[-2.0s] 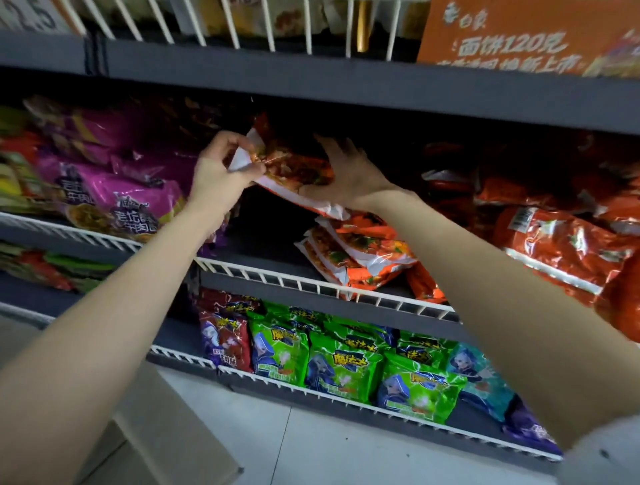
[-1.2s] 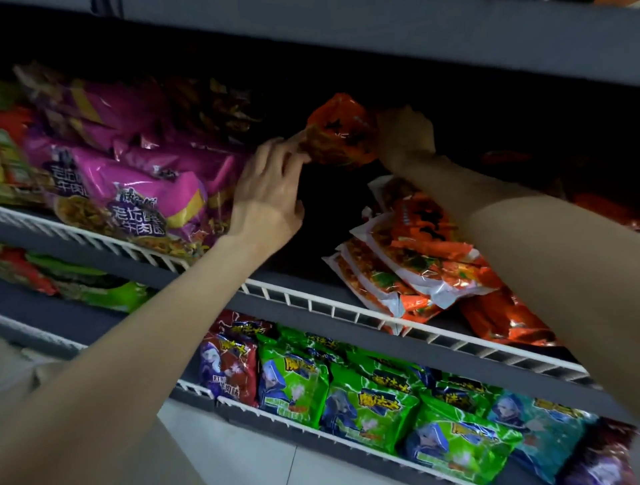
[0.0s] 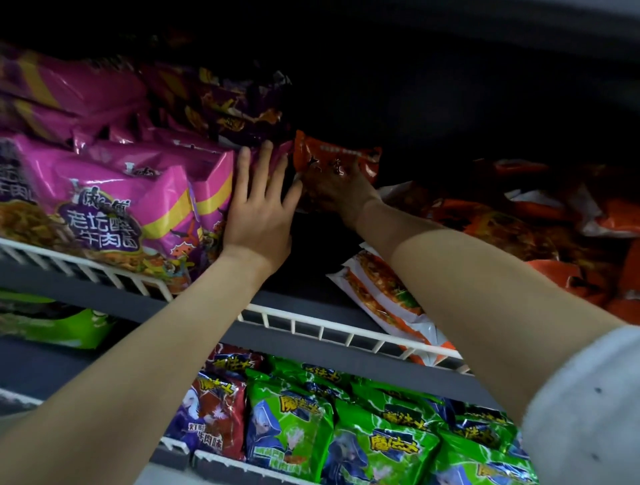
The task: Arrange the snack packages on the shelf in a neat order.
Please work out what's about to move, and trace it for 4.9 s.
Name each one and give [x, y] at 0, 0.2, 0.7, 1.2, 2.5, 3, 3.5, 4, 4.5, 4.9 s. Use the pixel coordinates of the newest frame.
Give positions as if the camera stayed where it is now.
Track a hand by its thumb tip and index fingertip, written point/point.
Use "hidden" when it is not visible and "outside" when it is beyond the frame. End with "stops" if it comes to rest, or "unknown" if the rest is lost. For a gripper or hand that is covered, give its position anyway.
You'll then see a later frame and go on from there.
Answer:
orange noodle packet: [335, 172] [336, 167] [381, 146] [381, 146] [381, 146] [381, 146] [381, 146] [381, 146] hidden hidden
orange noodle packet: [443, 239] [443, 239] [443, 239] [413, 199] [337, 173] [378, 156] stops
stack of orange noodle packets: [395, 295] [395, 295] [395, 295] [395, 295] [395, 295] [395, 295] [430, 278] [356, 248] [345, 200] [340, 222]
left hand: [303, 225]/[300, 167] [306, 223]/[301, 166] [404, 203]/[380, 205] [387, 209]/[370, 172] [306, 209]/[317, 172] [402, 222]/[364, 215] [418, 248]/[380, 228] [350, 228]/[314, 199] [334, 232]/[297, 147] [318, 258]/[330, 169]
right hand: [340, 210]/[300, 181] [342, 212]/[311, 171] [477, 205]/[466, 194] [434, 221]/[421, 211] [324, 195]/[337, 160] [409, 217]/[407, 197] [536, 264]/[544, 267] [408, 252]/[418, 233] [380, 253]/[406, 178] [349, 254]/[402, 167]

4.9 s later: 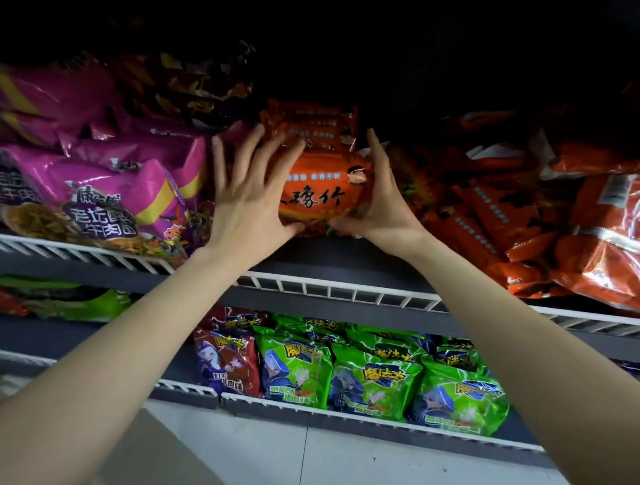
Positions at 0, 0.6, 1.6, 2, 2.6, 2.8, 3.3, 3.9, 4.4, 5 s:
stack of orange noodle packets: [315, 190] [308, 203] [310, 178] [330, 176] [309, 169] [313, 168] [318, 165] [313, 132] [313, 132] hidden
orange noodle packet: [412, 180] [412, 180] [412, 180] [412, 180] [412, 180] [390, 182] [397, 172] [357, 198] [309, 181] [310, 180]
left hand: [299, 225]/[297, 141] [263, 229]/[271, 194] [268, 197]/[299, 153] [300, 179]/[317, 120] [274, 201]/[305, 144] [286, 203]/[311, 142] [325, 182]/[312, 146] [346, 188]/[313, 167] [288, 192]/[263, 128] [295, 215]/[292, 149]
right hand: [323, 219]/[366, 130] [327, 187]/[318, 177] [333, 142]/[344, 126] [345, 182]/[363, 142] [335, 189]/[348, 138] [381, 217]/[402, 168] [430, 177]/[424, 155] [357, 236]/[354, 211] [334, 178]/[330, 130] [366, 214]/[379, 175]

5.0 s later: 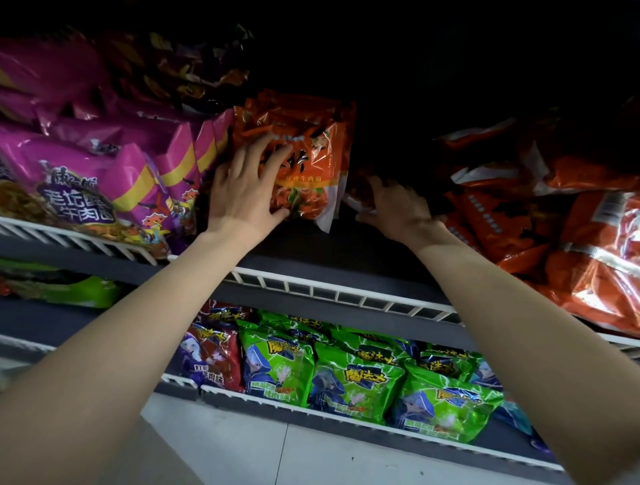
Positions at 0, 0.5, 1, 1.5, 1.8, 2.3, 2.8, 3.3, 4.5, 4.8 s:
orange noodle packet: [300, 175] [298, 172] [264, 172] hidden hidden hidden hidden hidden hidden hidden
orange noodle packet: [368, 195] [380, 154] [341, 186] [286, 173] [293, 187] [288, 181] [278, 180] [278, 180] hidden hidden
orange noodle packet: [598, 258] [598, 258] [598, 258] [598, 258] [598, 258] [598, 258] [598, 258] [610, 247] [280, 187] [271, 203]
left hand: [285, 209]/[284, 141] [292, 201]/[287, 149] [318, 171]/[303, 140] [250, 194]/[221, 148] [276, 220]/[275, 154] [270, 212]/[272, 155] [562, 284]/[521, 236] [633, 259]/[615, 221] [261, 205]/[210, 133] [245, 216]/[186, 151]
right hand: [358, 213]/[373, 174] [392, 159]/[397, 152] [370, 207]/[403, 186] [318, 158]/[345, 133] [309, 168]/[333, 140] [365, 238]/[365, 204] [623, 295]/outside outside [254, 149]/[243, 127] [302, 201]/[311, 147]

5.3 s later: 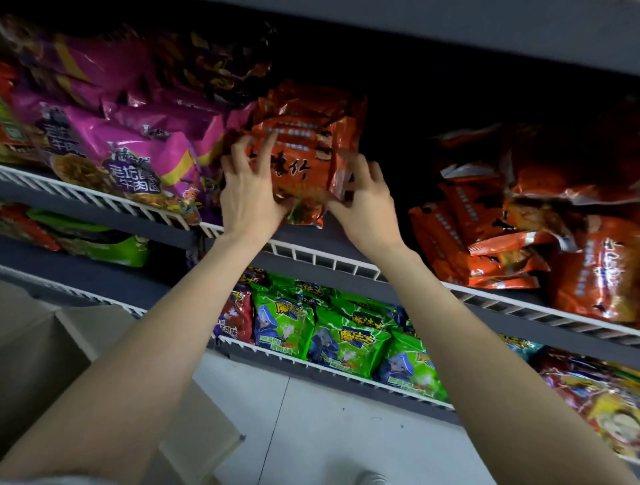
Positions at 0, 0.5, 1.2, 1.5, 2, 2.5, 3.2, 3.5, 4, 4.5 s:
orange noodle packet: [292, 178] [279, 184] [279, 184] [279, 184] [279, 184] [279, 184] hidden hidden hidden hidden
orange noodle packet: outside outside outside outside [464, 186] [401, 177] [308, 166] [217, 155] [147, 182] [190, 181]
orange noodle packet: outside outside outside outside [465, 240] [402, 232] [436, 194] [345, 181] [280, 197] [281, 163]
left hand: [292, 201]/[269, 134] [523, 217]/[525, 195] outside/[617, 130] outside/[579, 156] [443, 209]/[396, 171] [346, 187]/[346, 185] [280, 187]/[249, 141] [204, 179]/[147, 128] [122, 196]/[70, 142] [156, 192]/[125, 170]
right hand: [322, 192]/[338, 154] outside/[636, 241] outside outside [486, 202]/[552, 188] [426, 195]/[459, 183] [460, 185]/[477, 161] [341, 157]/[348, 125] [319, 211]/[317, 150] [311, 201]/[327, 192]

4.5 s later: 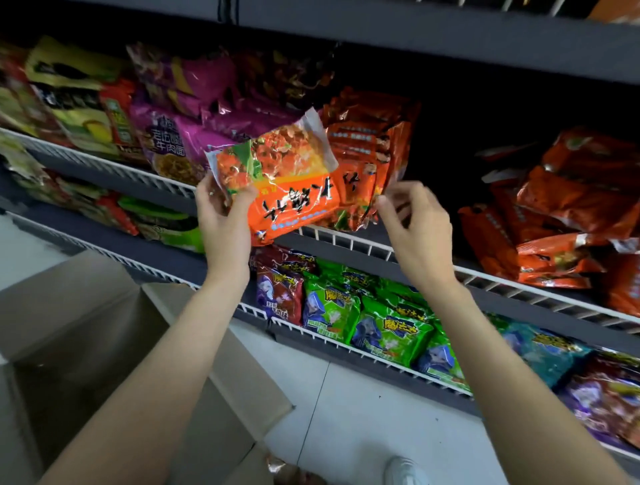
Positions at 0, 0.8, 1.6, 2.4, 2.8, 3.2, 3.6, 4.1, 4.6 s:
orange noodle packet: [277, 178] [326, 185] [332, 195] [309, 189] stops
orange noodle packet: [585, 185] [585, 185] [585, 185] [585, 185] [588, 181] [535, 163] [436, 193] [427, 174] [416, 170]
left hand: [253, 187]/[228, 168] [321, 204]/[291, 159] [344, 218]/[323, 145] [436, 204]/[439, 168] [559, 184]/[520, 149] [573, 167]/[541, 164] [432, 183]/[420, 151] [402, 166]/[391, 139] [378, 173]/[383, 150]
right hand: [377, 197]/[390, 190] [335, 173]/[321, 125] [347, 194]/[387, 150] [495, 224]/[487, 209] [590, 219]/outside [545, 226]/[566, 168] [495, 223]/[507, 181] [451, 178]/[462, 142] [441, 158]/[446, 128]

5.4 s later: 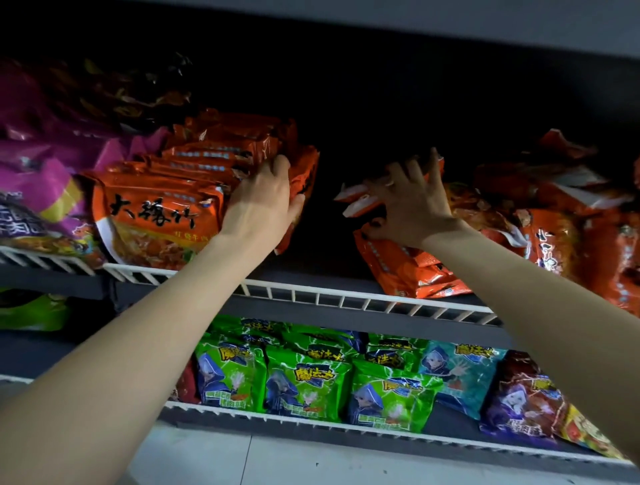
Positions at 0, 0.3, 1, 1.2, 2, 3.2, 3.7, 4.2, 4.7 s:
orange noodle packet: [298, 195] [315, 194] [307, 191] [303, 198] [307, 169] [312, 169] [330, 163] [320, 164] [332, 163]
pair of orange noodle packets: [375, 195] [375, 197] [372, 206] [362, 217] [339, 234] [313, 239] [313, 239] [313, 239] [320, 240]
left hand: [301, 187]/[284, 162] [306, 182]/[293, 160] [302, 180]/[291, 148] [299, 189]/[302, 175] [294, 206]/[301, 160] [278, 205]/[280, 203] [245, 201]/[249, 189] [292, 216]/[283, 198] [323, 269]/[318, 242]
right hand: [362, 226]/[364, 171] [373, 192]/[371, 168] [430, 199]/[387, 181] [417, 215]/[377, 197] [366, 226]/[347, 199] [336, 140]/[334, 147] [315, 164]/[322, 129] [318, 154]/[314, 138] [311, 218]/[347, 182]

